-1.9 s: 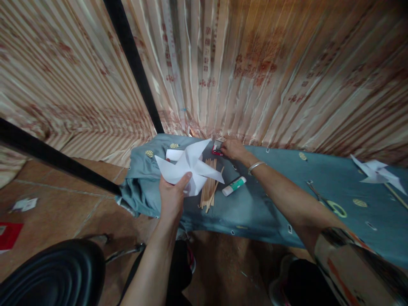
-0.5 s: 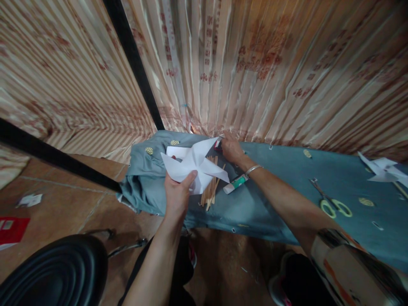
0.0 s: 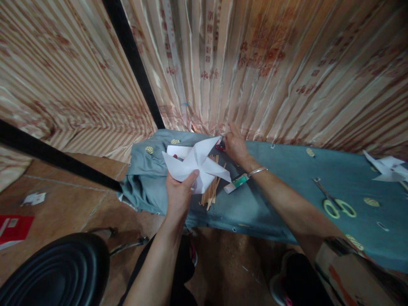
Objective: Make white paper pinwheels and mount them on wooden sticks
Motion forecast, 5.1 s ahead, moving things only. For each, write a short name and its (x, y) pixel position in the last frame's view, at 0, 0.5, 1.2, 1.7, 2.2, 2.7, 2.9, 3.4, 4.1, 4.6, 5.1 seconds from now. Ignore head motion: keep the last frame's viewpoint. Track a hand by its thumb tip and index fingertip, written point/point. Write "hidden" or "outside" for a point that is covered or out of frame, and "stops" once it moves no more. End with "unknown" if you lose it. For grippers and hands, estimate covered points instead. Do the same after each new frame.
white paper pinwheel: (198, 167) (232, 171) (279, 183) (283, 185) (267, 179) (267, 179) (270, 179) (272, 181) (296, 189) (295, 193) (294, 194)
small metal thumbtack: hidden (268, 181) (324, 198) (342, 203) hidden hidden hidden hidden (302, 195) stops
left hand: (199, 170)/(179, 157) (235, 173)/(215, 156) (283, 184)/(265, 170) (284, 187)/(268, 172) (270, 181)/(251, 164) (271, 181)/(250, 162) (273, 181)/(253, 163) (276, 182)/(257, 166) (300, 192)/(282, 176) (301, 195)/(279, 174) (299, 196)/(278, 174)
right hand: (226, 141)/(220, 139) (270, 179)/(271, 181) (332, 200)/(329, 198) (347, 205)/(348, 201) (297, 196)/(293, 196) (310, 203)/(303, 199) (301, 200)/(294, 197) (301, 202)/(291, 199) (304, 200)/(301, 199) stops

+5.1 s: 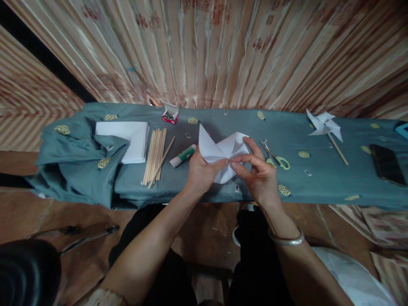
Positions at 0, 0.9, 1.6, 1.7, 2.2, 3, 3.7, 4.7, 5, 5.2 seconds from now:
small metal thumbtack: (229, 161) (230, 162) (228, 164) (227, 165) (226, 166) (226, 166) (222, 163) stops
left hand: (229, 160)/(216, 141) (233, 161)/(217, 142) (230, 162)/(217, 144) (229, 163)/(216, 144) (229, 166)/(215, 144) (225, 165)/(215, 144) (221, 163)/(211, 140) stops
right hand: (231, 164)/(232, 163) (230, 164)/(231, 164) (229, 164)/(245, 140) (228, 165)/(249, 139) (228, 166)/(246, 141) (228, 166)/(242, 142) (223, 163)/(235, 142) (223, 164)/(231, 146) stops

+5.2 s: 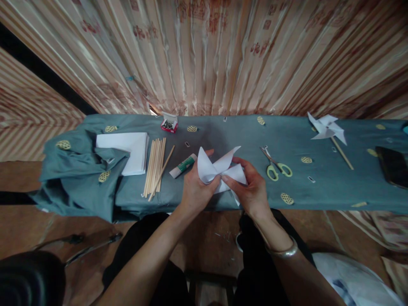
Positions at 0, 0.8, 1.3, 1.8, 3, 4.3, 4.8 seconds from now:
right hand: (223, 177)/(230, 160) (224, 179)/(228, 167) (223, 181)/(228, 171) (223, 180)/(226, 172) (221, 180)/(224, 172) (221, 178)/(225, 170) (222, 177)/(227, 170)

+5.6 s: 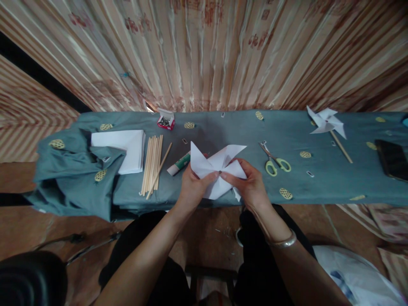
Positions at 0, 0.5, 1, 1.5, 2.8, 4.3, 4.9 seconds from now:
white paper pinwheel: (219, 172) (220, 174) (219, 172) (222, 176) (235, 170) (251, 205) (243, 201)
small metal thumbtack: (220, 173) (221, 174) (220, 171) (222, 177) (235, 171) hidden hidden
wooden stick: (159, 171) (159, 171) (159, 171) (159, 171) (158, 171) (225, 187) (223, 187)
left hand: (220, 173)/(207, 157) (222, 175)/(209, 159) (221, 172)/(210, 158) (223, 176)/(211, 161) (182, 167)/(184, 159) (227, 190)/(229, 188) (227, 189)/(226, 186)
right hand: (221, 174)/(226, 166) (221, 176)/(226, 169) (240, 163)/(237, 155) (222, 178)/(225, 178) (235, 172)/(238, 171) (271, 214)/(255, 197) (266, 207)/(252, 193)

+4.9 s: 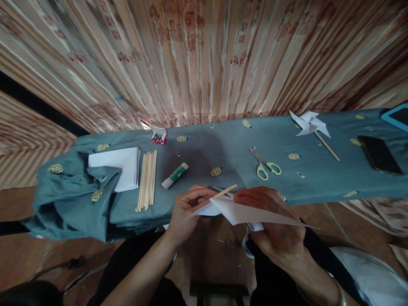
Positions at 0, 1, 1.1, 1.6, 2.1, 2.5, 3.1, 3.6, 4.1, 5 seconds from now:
wooden stick: (214, 197) (221, 198) (221, 197) (216, 199) (217, 199) (218, 199) (219, 199) (219, 199) (219, 198) (224, 197)
left hand: (216, 199)/(215, 196) (217, 202)/(216, 198) (217, 202)/(216, 199) (216, 202)/(215, 199) (216, 203)/(215, 200) (216, 202)/(216, 198) (216, 203)/(216, 200) (216, 203)/(216, 200) (215, 202)/(216, 200) (217, 202)/(221, 204)

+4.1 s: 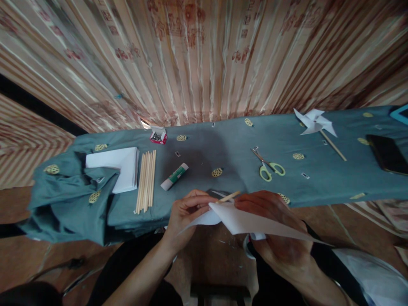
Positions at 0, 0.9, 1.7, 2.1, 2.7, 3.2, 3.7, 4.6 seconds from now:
white paper pinwheel: (230, 218) (231, 215) (227, 222) (231, 213) (230, 221) (229, 231) (231, 227) (229, 211)
wooden stick: (220, 201) (225, 200) (216, 197) (224, 194) (229, 200) (224, 205) (227, 205) hidden
left hand: (216, 206)/(217, 204) (218, 206)/(222, 208) (218, 201)/(219, 198) (218, 203)/(221, 203) (219, 209)/(220, 218) (220, 215)/(219, 216) (219, 215)/(221, 212) (219, 212)/(220, 210)
right hand: (251, 221)/(237, 208) (252, 219)/(238, 208) (245, 230)/(233, 216) (250, 215)/(237, 206) (252, 220)/(238, 206) (254, 238)/(236, 212) (253, 234)/(238, 210) (237, 206)/(236, 210)

